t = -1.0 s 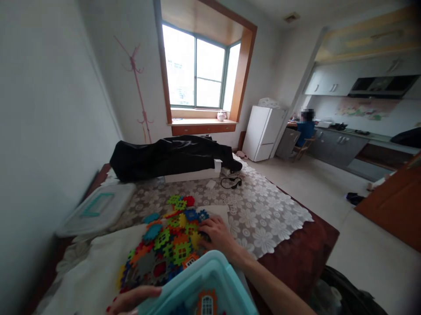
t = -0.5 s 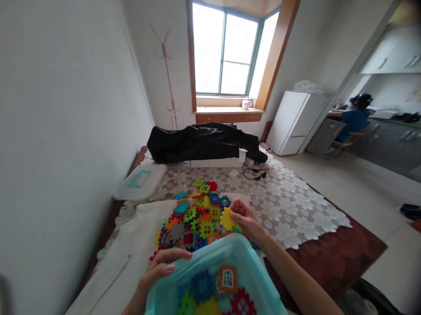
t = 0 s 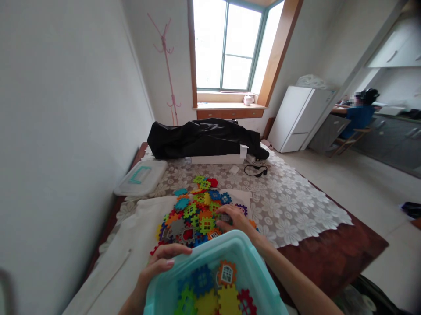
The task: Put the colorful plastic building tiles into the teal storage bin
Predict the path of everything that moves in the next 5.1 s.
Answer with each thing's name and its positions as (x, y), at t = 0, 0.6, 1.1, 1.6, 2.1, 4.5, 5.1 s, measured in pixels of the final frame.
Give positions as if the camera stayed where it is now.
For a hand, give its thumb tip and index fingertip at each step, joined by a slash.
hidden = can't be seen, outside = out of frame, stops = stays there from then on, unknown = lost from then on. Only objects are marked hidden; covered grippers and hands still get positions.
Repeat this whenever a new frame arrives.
teal storage bin: (212, 286) (212, 286) (212, 286) (214, 313) outside hidden hidden
orange window tile: (214, 234) (220, 232) (220, 230) (236, 238) (229, 270) hidden hidden
solid orange tile: hidden hidden hidden hidden hidden (223, 278) (235, 302)
right hand: (215, 223)/(214, 215) (214, 229)/(213, 228) (217, 222)/(219, 222) (237, 226)/(237, 224) (227, 216)/(225, 207) (235, 220)/(232, 225) (222, 219)/(223, 222)

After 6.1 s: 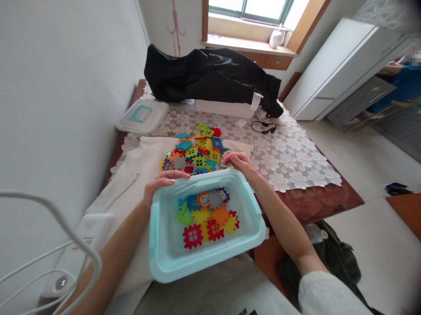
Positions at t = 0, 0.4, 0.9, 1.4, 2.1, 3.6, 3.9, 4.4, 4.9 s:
bunch of blue and window tiles: hidden (226, 154) (229, 157) (227, 163) (229, 160) (213, 212) stops
right hand: (231, 154)/(223, 165) (232, 154)/(232, 149) (226, 161)/(226, 153) (223, 169)/(226, 165) (224, 164)/(225, 159) (235, 161)/(237, 153) (232, 162)/(234, 158) (234, 160)/(234, 158) (234, 157)/(235, 158)

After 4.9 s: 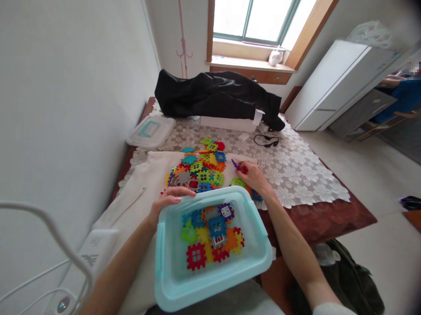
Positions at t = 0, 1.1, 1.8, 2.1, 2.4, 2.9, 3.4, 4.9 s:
teal storage bin: (210, 245) (210, 244) (210, 241) (211, 241) (211, 240) (211, 238) (213, 236) hidden
purple window tile and red tile bunch: (238, 166) (189, 225) stops
bunch of blue, green and orange tiles: (253, 193) (253, 193) (248, 179) (244, 177) (244, 179) (250, 168) (219, 209) (208, 219)
right hand: (238, 171)/(238, 171) (248, 178)/(248, 175) (244, 183)/(241, 171) (240, 185)/(239, 176) (238, 185)/(236, 177) (245, 163)/(248, 162) (252, 182)/(231, 179) (218, 179)/(221, 176)

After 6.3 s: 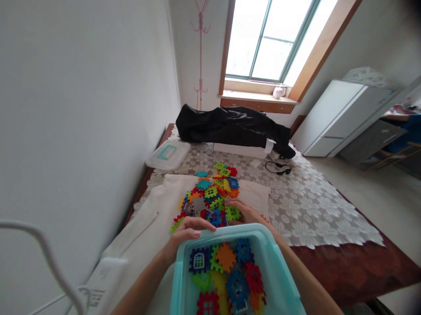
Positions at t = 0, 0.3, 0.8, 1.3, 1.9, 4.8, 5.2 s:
green tile and purple window tile bunch: (232, 213) (239, 202) (254, 203) (229, 299) stops
yellow tile: hidden hidden (233, 219) (234, 219) (248, 198) (245, 255) (245, 255)
orange window tile: hidden hidden (246, 215) (246, 215) (246, 215) (253, 212) (232, 249)
right hand: (229, 223)/(224, 208) (235, 208)/(234, 195) (255, 213)/(250, 192) (235, 213)/(236, 208) (251, 197)/(252, 192) (255, 209)/(254, 203) (240, 204)/(238, 194)

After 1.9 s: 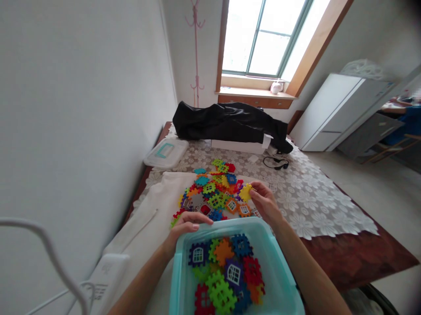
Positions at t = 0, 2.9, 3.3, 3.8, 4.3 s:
yellow tile: (245, 192) (243, 247) stops
orange window tile: (244, 209) (249, 205) (228, 241) stops
right hand: (249, 192)/(249, 187) (252, 203)/(251, 198) (238, 199)/(236, 189) (242, 195)/(242, 196) (258, 200)/(249, 198)

